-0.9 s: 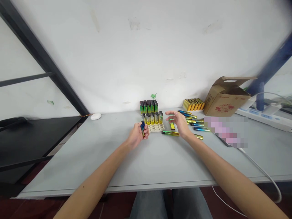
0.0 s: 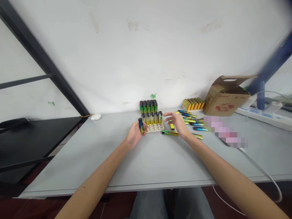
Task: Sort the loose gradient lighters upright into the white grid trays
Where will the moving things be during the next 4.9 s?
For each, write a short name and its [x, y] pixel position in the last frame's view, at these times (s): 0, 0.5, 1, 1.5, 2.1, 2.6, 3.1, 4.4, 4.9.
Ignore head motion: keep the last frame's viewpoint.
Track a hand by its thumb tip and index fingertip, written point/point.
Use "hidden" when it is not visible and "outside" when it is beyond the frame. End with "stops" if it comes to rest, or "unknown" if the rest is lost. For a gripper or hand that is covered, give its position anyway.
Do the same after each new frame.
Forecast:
left hand: [140, 122]/[144, 125] [142, 120]/[144, 119] [143, 122]/[142, 118] [145, 124]/[143, 122] [141, 122]/[141, 122] [142, 123]/[141, 123] [142, 124]/[138, 121] [155, 139]/[158, 135] [155, 138]/[158, 136]
right hand: [171, 113]/[164, 116] [169, 114]/[164, 115] [166, 117]/[163, 116] [166, 117]/[163, 116] [167, 117]/[163, 116] [168, 116]/[163, 116] [186, 108]/[182, 109] [170, 111]/[168, 114] [175, 110]/[166, 118]

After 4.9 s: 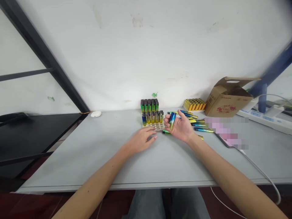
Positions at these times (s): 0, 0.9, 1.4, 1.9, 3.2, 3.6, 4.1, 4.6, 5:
blue-yellow gradient lighter: [172, 120] [159, 129] [143, 124] [142, 126] [141, 127] [146, 126] [149, 126] [153, 129] [160, 115]
left hand: [156, 137]/[159, 135] [159, 134]/[160, 132] [146, 120]/[147, 124] [139, 117]/[145, 126] [140, 120]/[143, 127] [145, 123]/[150, 124] [155, 128]/[158, 129] [159, 134]/[161, 134] [147, 126]/[145, 123]
right hand: [177, 109]/[167, 117] [156, 132]/[153, 127] [172, 112]/[166, 116] [174, 111]/[166, 119] [174, 111]/[166, 119] [174, 111]/[166, 119] [163, 120]/[159, 119] [156, 129]/[155, 124] [163, 115]/[164, 112]

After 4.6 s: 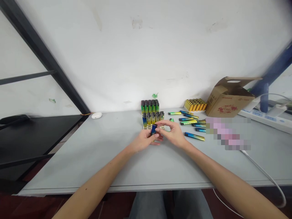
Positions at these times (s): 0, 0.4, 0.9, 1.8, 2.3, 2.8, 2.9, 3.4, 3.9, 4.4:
blue-yellow gradient lighter: [153, 130] [160, 116] [150, 121] stops
blue-yellow gradient lighter: [186, 119] [186, 119] [186, 119] [183, 117] [182, 116] [175, 111] [166, 115] [149, 127] [146, 130] [146, 131]
left hand: [160, 134]/[162, 135] [147, 127]/[145, 124] [137, 124]/[136, 120] [141, 127]/[140, 123] [139, 126]/[140, 122] [150, 129]/[151, 129] [155, 132]/[155, 128] [154, 128]/[157, 130] [144, 121]/[147, 131] [145, 123]/[147, 130]
right hand: [157, 130]/[155, 125] [164, 116]/[164, 113] [153, 122]/[152, 119] [182, 118]/[178, 114] [181, 118]/[178, 115] [170, 111]/[170, 107] [162, 119]/[163, 114] [164, 116]/[160, 115] [183, 104]/[172, 108] [182, 104]/[171, 108]

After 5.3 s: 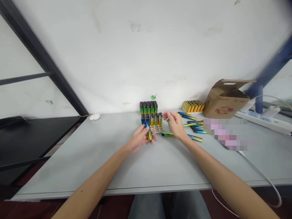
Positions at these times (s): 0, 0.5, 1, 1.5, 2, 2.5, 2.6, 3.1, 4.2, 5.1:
blue-yellow gradient lighter: [149, 132] [151, 131] [156, 118] [153, 121] stops
blue-yellow gradient lighter: [188, 117] [188, 117] [188, 117] [188, 117] [188, 117] [182, 119] [181, 119] [176, 120] [173, 117] [157, 130]
left hand: [150, 127]/[151, 130] [155, 133]/[158, 132] [151, 131]/[153, 132] [137, 123]/[140, 123] [136, 125]/[137, 123] [136, 129]/[139, 125] [135, 130]/[139, 126] [136, 129]/[138, 127] [136, 128]/[140, 127] [156, 137]/[160, 132]
right hand: [168, 113]/[162, 117] [155, 127]/[151, 122] [161, 117]/[161, 115] [158, 122]/[156, 119] [157, 123]/[153, 116] [180, 118]/[183, 115] [179, 119]/[181, 117] [177, 121]/[175, 120] [171, 110]/[168, 109] [155, 128]/[149, 128]

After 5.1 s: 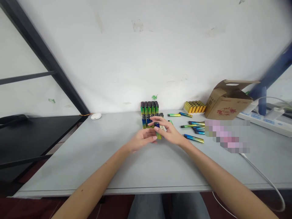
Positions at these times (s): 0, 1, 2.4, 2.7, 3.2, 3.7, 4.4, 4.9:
blue-yellow gradient lighter: [158, 130] [147, 131] [148, 134] [149, 135] [152, 129] [152, 129] [160, 119] [157, 121]
left hand: [157, 137]/[160, 132] [146, 123]/[153, 133] [148, 128]/[150, 135] [148, 128]/[153, 135] [155, 131]/[157, 131] [154, 131]/[158, 130] [155, 130]/[156, 131] [156, 134]/[158, 135]
right hand: [156, 128]/[150, 128] [173, 108]/[163, 113] [173, 108]/[163, 115] [173, 108]/[163, 115] [162, 117]/[160, 118] [155, 127]/[153, 121] [162, 119]/[162, 116] [161, 121]/[158, 118]

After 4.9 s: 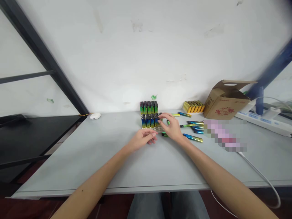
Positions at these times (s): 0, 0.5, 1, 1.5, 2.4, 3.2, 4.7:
blue-yellow gradient lighter: [184, 114] [184, 114] [184, 114] [183, 115] [164, 112] [140, 120] [143, 130]
left hand: [156, 133]/[158, 135] [154, 132]/[155, 132] [148, 131]/[150, 131] [148, 130]/[150, 136] [151, 131]/[154, 126] [139, 118]/[144, 119] [142, 120]/[145, 130]
right hand: [160, 121]/[158, 118] [160, 121]/[158, 118] [178, 113]/[178, 110] [183, 118]/[183, 113] [172, 111]/[167, 110] [165, 114]/[158, 118] [172, 110]/[163, 115]

